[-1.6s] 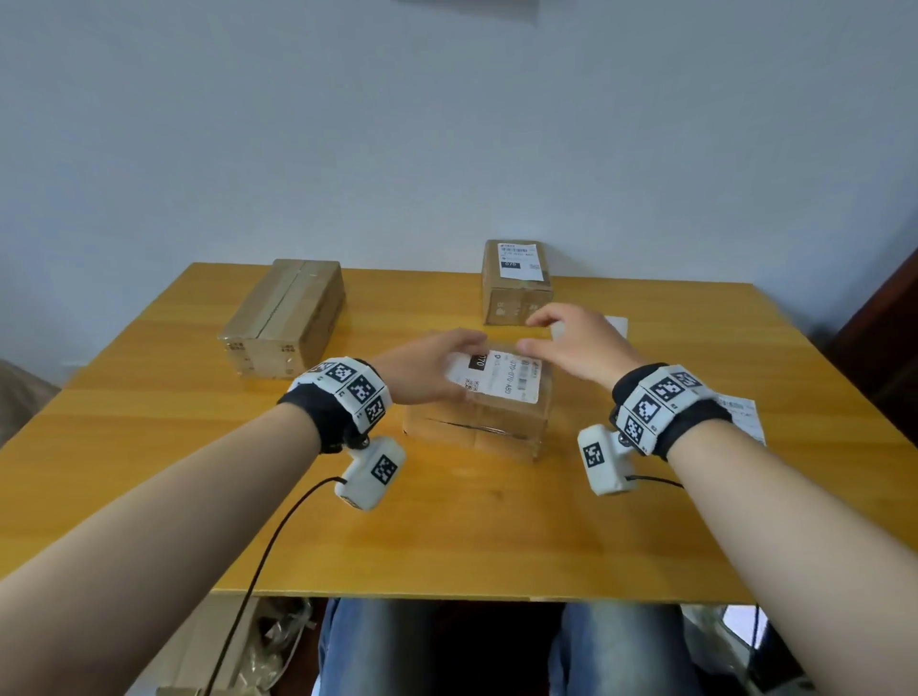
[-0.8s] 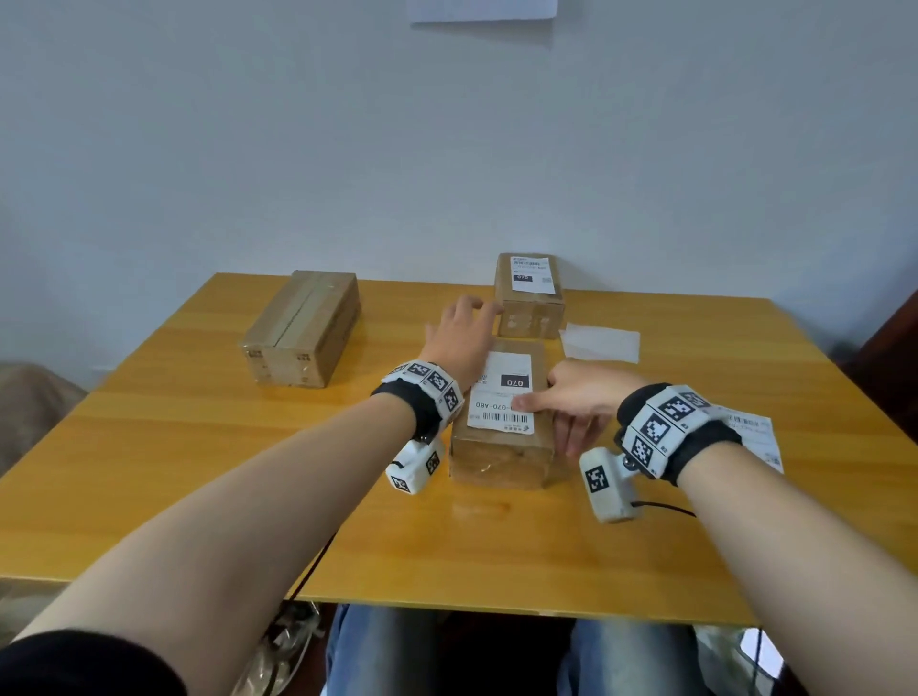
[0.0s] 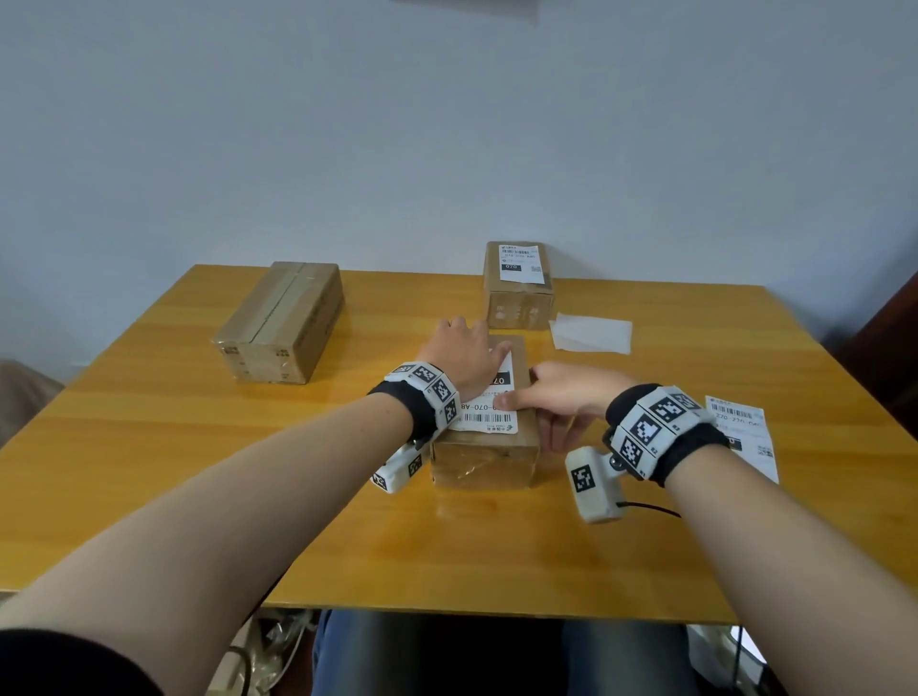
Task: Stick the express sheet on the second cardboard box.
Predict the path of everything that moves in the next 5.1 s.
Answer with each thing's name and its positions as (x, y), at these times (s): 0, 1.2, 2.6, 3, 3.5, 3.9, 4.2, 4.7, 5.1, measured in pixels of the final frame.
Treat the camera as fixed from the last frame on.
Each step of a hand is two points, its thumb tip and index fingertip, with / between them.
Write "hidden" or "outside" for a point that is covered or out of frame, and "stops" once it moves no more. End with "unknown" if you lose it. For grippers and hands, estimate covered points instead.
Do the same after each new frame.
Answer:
tall cardboard box with 070 label: (485, 422) (486, 409) (498, 460) (502, 455) (510, 449) (513, 447) (515, 442) (500, 451) (506, 447)
left hand: (505, 340)/(473, 336) (485, 304)/(474, 318) (481, 380)/(457, 420) stops
right hand: (493, 402)/(520, 419) (498, 405)/(522, 386) (501, 349)/(534, 365) (526, 339)/(558, 388) (535, 331)/(565, 367) (555, 320)/(565, 364) (585, 321)/(573, 359) (493, 336)/(539, 376) (528, 325)/(550, 352)

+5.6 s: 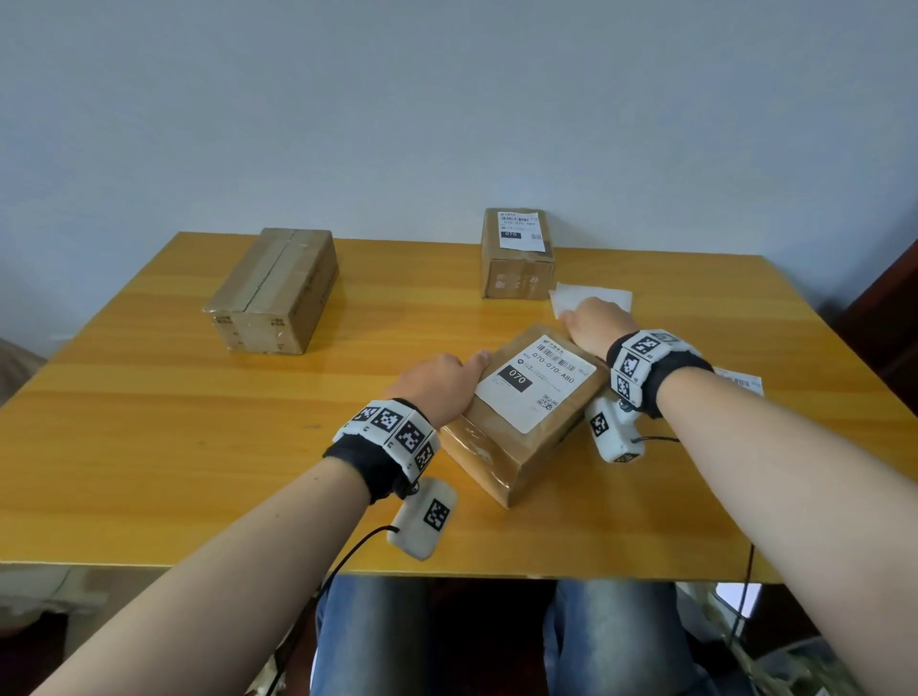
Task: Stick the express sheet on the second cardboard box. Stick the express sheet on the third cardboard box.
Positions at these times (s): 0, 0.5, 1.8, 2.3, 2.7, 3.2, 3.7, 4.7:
tall cardboard box with 070 label: (522, 412) (507, 378) (440, 244) (466, 211) (478, 233) stops
long taped cardboard box: (273, 291) (273, 291) (273, 291) (273, 291) (269, 266) (341, 303) (520, 372) (492, 380)
white express sheet marked 220: (743, 385) (743, 385) (743, 385) (743, 385) (743, 385) (743, 385) (690, 391) (594, 403)
left hand: (486, 348)/(465, 392) (443, 349)/(443, 375) (416, 270)/(402, 276) (430, 231)/(433, 248) (334, 280)/(318, 261) (386, 297)/(371, 318) (539, 339)/(523, 344) (510, 357)/(496, 361)
right hand: (568, 310)/(580, 338) (571, 296)/(562, 342) (490, 249)/(478, 262) (537, 255)/(523, 277) (526, 274)/(515, 299) (528, 305)/(520, 326) (612, 347)/(613, 360) (580, 394)/(604, 365)

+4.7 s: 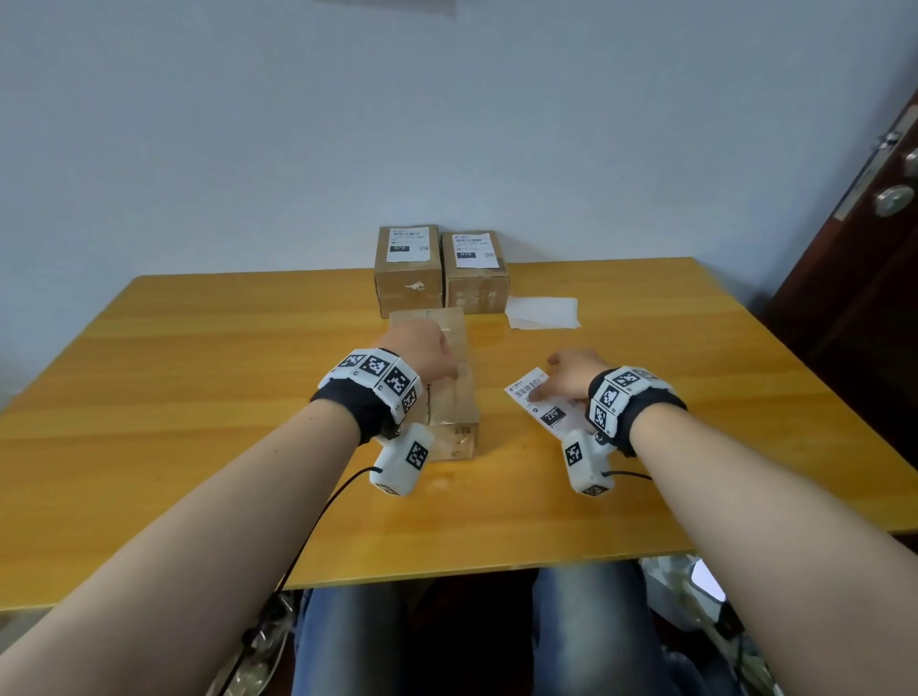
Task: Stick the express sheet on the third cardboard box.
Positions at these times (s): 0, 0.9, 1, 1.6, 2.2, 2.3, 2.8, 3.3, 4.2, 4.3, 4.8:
white express sheet marked 220: (549, 405) (521, 337) (511, 311) (471, 257) (473, 267) (472, 268) (470, 269) (471, 276) stops
left hand: (456, 366)/(444, 371) (470, 344)/(461, 335) (466, 304)/(452, 291) (449, 251)/(460, 252) (452, 255)/(466, 259) (452, 255)/(467, 262) (455, 254)/(465, 264) (459, 259)/(462, 267) (444, 262)/(454, 274) (442, 262)/(453, 274) (433, 267)/(452, 278)
right hand: (528, 396)/(551, 367) (528, 294)/(525, 314) (525, 263)/(523, 290) (462, 260)/(462, 263) (458, 274)/(463, 270) (457, 277)/(462, 273) (459, 279)/(461, 278) (463, 272)/(459, 274) (492, 270)/(485, 273) (495, 270)/(485, 272) (508, 273)/(495, 273)

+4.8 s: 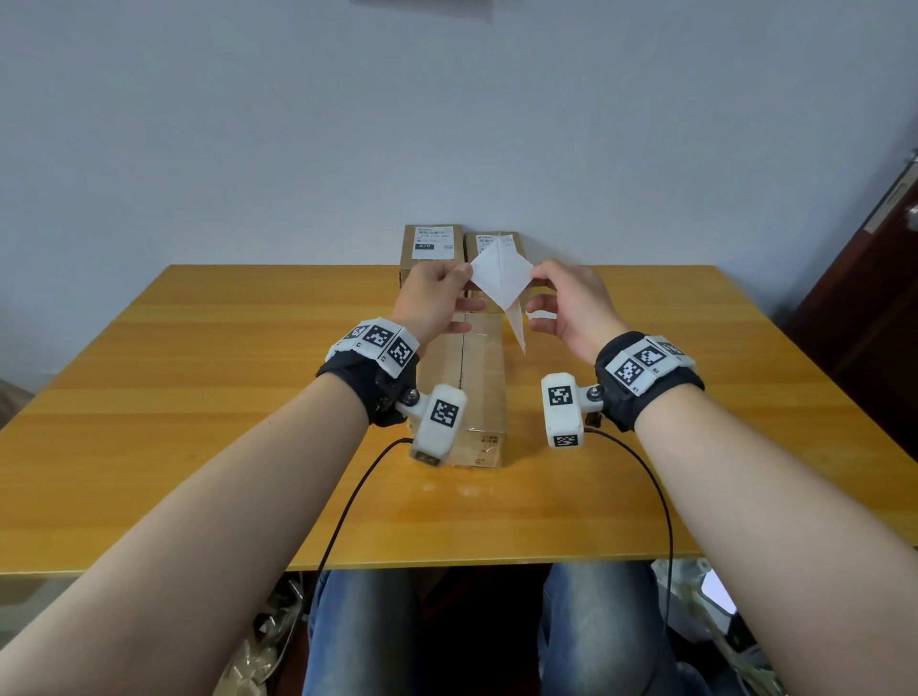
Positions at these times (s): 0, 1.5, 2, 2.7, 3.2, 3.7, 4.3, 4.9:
white express sheet marked 220: (493, 277) (468, 271) (450, 271) (456, 281) (473, 315) (466, 290) (463, 309) (474, 298)
blank white backing paper: (516, 273) (553, 273) (620, 298) hidden hidden hidden hidden (583, 319)
left hand: (462, 264)/(479, 275) (421, 279)/(434, 280) (423, 271)/(439, 272) (438, 269)/(446, 283) (465, 263)/(476, 293) (453, 310)/(447, 318) (422, 358)/(423, 348) (418, 294)/(418, 289)
right hand: (534, 273)/(521, 272) (587, 289)/(580, 290) (618, 313)/(602, 314) (551, 281)/(549, 280) (459, 277)/(468, 276) (483, 251)/(483, 264) (494, 274)/(492, 283) (485, 284)/(487, 286)

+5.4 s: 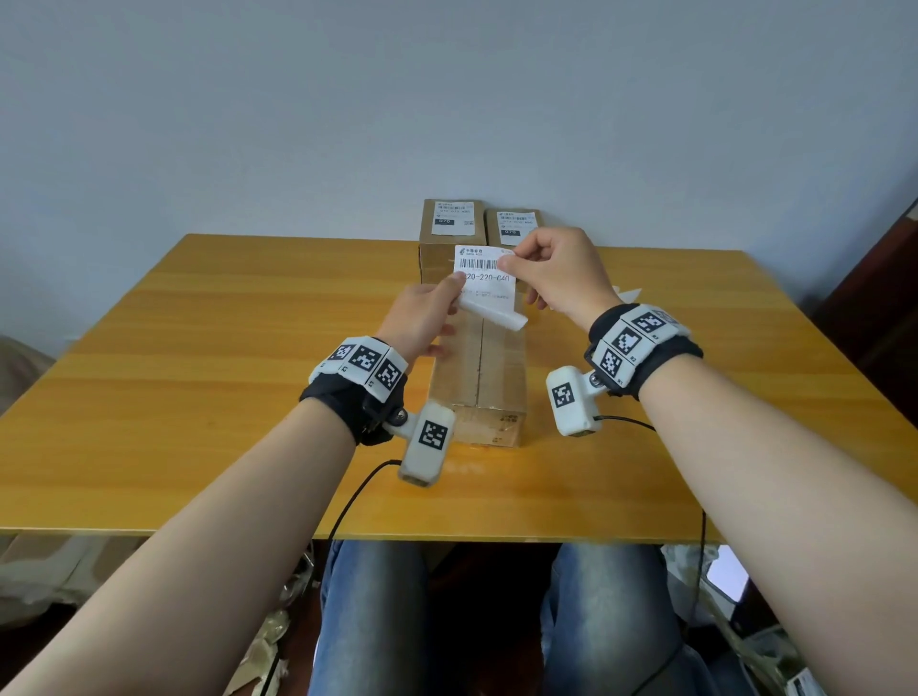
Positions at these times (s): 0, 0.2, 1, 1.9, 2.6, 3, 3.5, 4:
white express sheet marked 220: (488, 286) (489, 284) (490, 300) (486, 333) (485, 337) (485, 339) (486, 341) (488, 349)
left hand: (461, 268)/(470, 295) (458, 293)/(465, 311) (465, 337)/(460, 351) (464, 361)/(453, 365) (465, 362)/(452, 365) (461, 365)/(443, 371) (464, 364)/(433, 371) (482, 356)/(446, 365)
right hand: (502, 259)/(513, 269) (512, 253)/(521, 258) (516, 258)/(514, 269) (504, 307)/(510, 314) (502, 312)/(509, 316) (503, 312)/(510, 315) (502, 311)/(521, 300) (474, 317)/(487, 291)

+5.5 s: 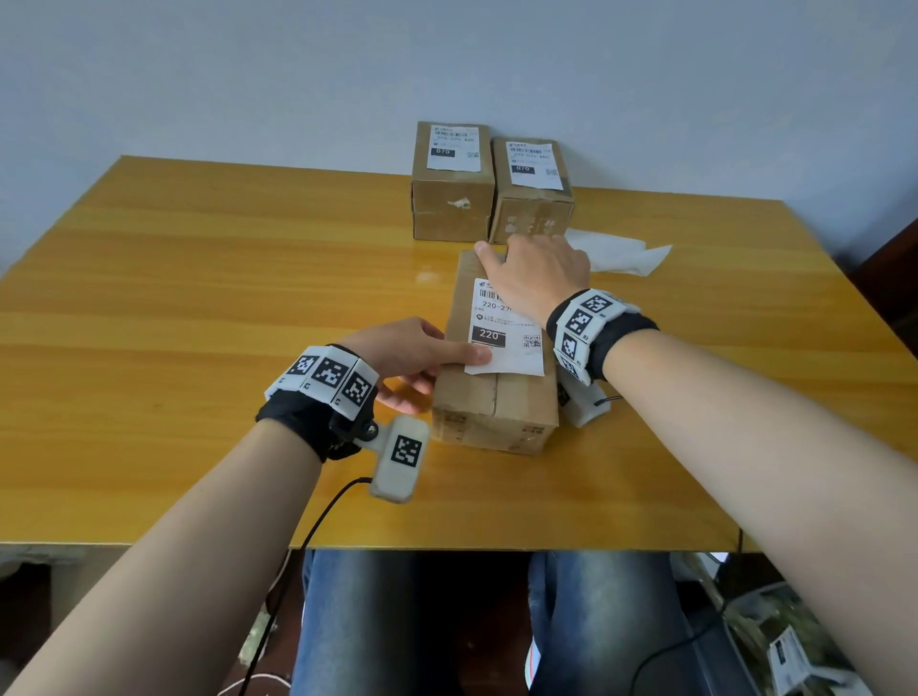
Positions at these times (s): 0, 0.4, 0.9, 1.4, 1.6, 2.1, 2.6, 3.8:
long taped cardboard box: (496, 354) (498, 353) (498, 351) (498, 351) (497, 352) (461, 327) (468, 344) (497, 358)
white express sheet marked 220: (505, 329) (505, 329) (505, 329) (505, 329) (505, 329) (459, 301) (456, 311) (493, 330)
left hand: (492, 357)/(454, 357) (489, 359)/(450, 352) (489, 356)/(450, 350) (491, 357)/(451, 351) (489, 355)/(449, 351) (370, 251)/(367, 297) (441, 314)/(388, 283) (489, 355)/(457, 362)
right hand: (483, 242)/(519, 277) (484, 235)/(522, 274) (486, 215)/(523, 259) (534, 193)/(531, 253) (536, 199)/(522, 250) (515, 256)/(528, 224) (495, 296)/(532, 337) (464, 265)/(508, 251)

